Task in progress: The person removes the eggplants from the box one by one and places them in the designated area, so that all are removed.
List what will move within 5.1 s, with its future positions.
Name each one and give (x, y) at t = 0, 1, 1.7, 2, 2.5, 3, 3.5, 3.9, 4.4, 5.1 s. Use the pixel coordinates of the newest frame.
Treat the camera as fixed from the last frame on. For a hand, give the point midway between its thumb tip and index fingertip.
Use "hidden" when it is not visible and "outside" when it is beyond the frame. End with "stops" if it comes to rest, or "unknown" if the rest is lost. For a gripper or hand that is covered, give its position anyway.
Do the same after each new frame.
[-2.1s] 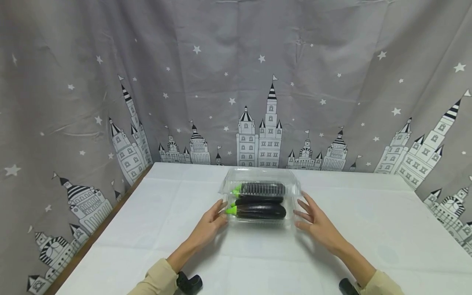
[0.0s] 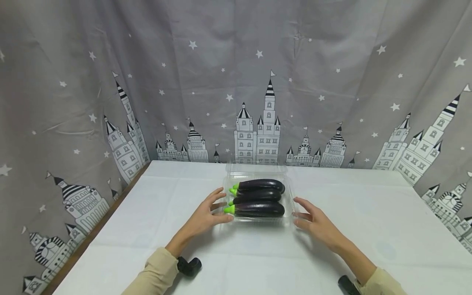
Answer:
right hand: (285, 207) (265, 182) (254, 178) (251, 179) (250, 182) (250, 182) (250, 182) (250, 181) (253, 176) (257, 177)

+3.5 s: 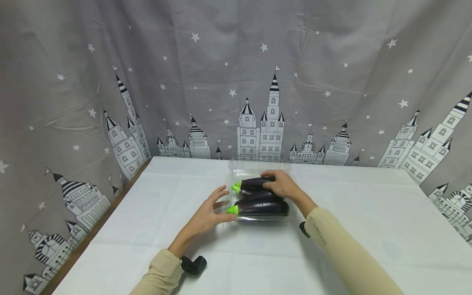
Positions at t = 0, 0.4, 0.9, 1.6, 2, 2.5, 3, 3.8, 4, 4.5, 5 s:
purple eggplant with green stem: (261, 183) (261, 181) (263, 174) (267, 176) (270, 177) (273, 180) (282, 184) (299, 190) (304, 191) (311, 196) (310, 203)
right hand: (254, 180) (254, 179) (257, 174) (261, 175) (261, 178) (264, 180) (273, 179) (287, 183) (293, 185) (299, 189) (298, 196)

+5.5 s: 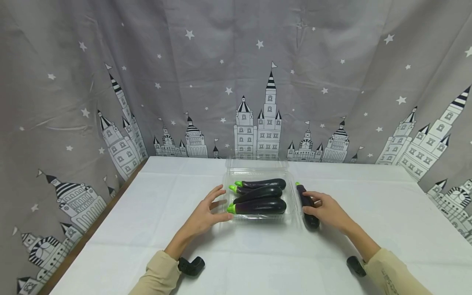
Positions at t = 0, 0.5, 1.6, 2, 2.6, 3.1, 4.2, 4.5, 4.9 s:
right hand: (294, 201) (293, 202) (297, 202) (297, 199) (299, 196) (296, 195) (275, 195) (268, 194) (260, 192)

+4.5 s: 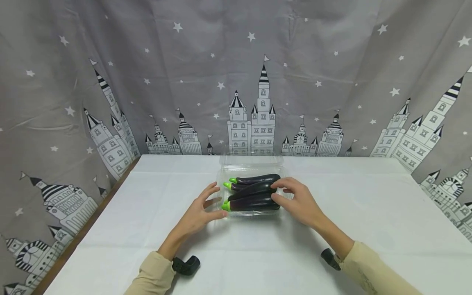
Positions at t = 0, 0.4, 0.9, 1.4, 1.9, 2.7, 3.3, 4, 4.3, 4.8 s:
purple eggplant with green stem: (253, 188) (253, 188) (252, 186) (252, 186) (252, 186) (251, 184) (251, 184) (252, 178) (252, 177) (258, 176)
right hand: (262, 191) (254, 189) (240, 183) (235, 183) (237, 184) (240, 182) (239, 181) (241, 179) (242, 177) (246, 176)

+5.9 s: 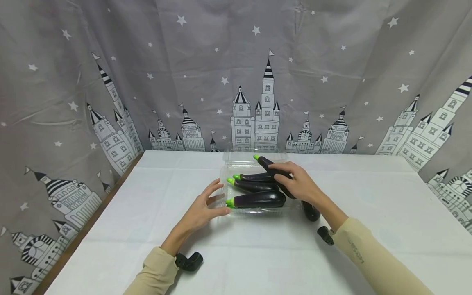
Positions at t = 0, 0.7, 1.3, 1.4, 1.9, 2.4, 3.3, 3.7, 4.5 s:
purple eggplant with green stem: (277, 175) (285, 175) (293, 180) (294, 181) (307, 182) (323, 190) (325, 196) (323, 198) (323, 200)
right hand: (263, 171) (273, 171) (279, 176) (281, 177) (294, 176) (310, 184) (311, 190) stops

